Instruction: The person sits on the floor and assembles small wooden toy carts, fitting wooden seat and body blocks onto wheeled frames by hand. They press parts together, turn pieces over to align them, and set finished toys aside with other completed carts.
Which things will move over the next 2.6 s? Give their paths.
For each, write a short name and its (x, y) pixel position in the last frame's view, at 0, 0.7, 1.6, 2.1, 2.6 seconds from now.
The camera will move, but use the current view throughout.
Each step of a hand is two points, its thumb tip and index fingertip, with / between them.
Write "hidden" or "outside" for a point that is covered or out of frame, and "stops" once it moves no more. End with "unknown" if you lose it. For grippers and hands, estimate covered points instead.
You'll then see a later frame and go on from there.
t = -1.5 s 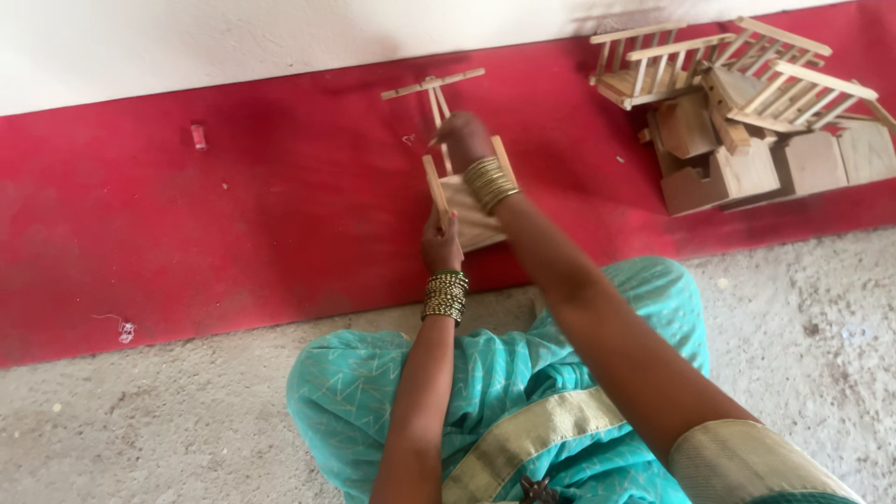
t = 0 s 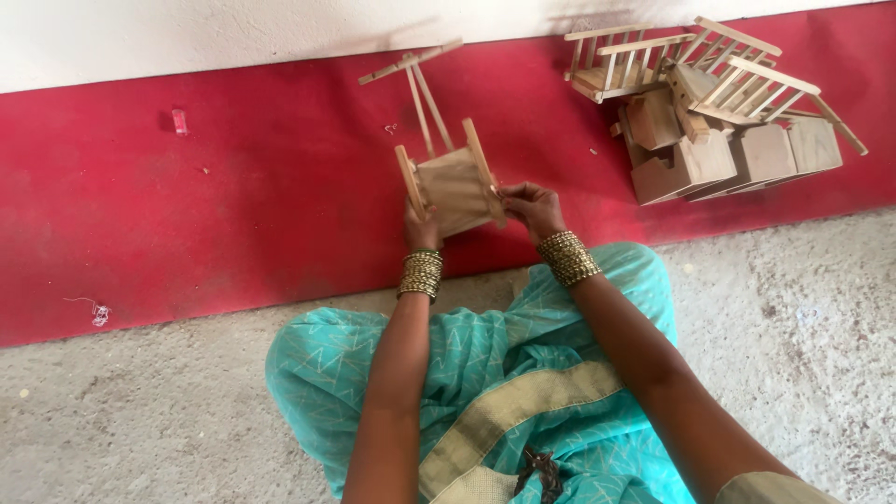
wooden toy cart with yoke: (449, 182) (463, 161) (472, 149) (438, 194) (440, 159)
left hand: (437, 196)/(415, 179) (439, 191)/(424, 166) (453, 173)/(415, 133) (395, 182)/(372, 162) (391, 215)/(378, 176)
right hand: (502, 192)/(499, 185) (521, 176)/(519, 174) (490, 103)/(491, 112) (466, 189)/(457, 177) (474, 150)/(465, 137)

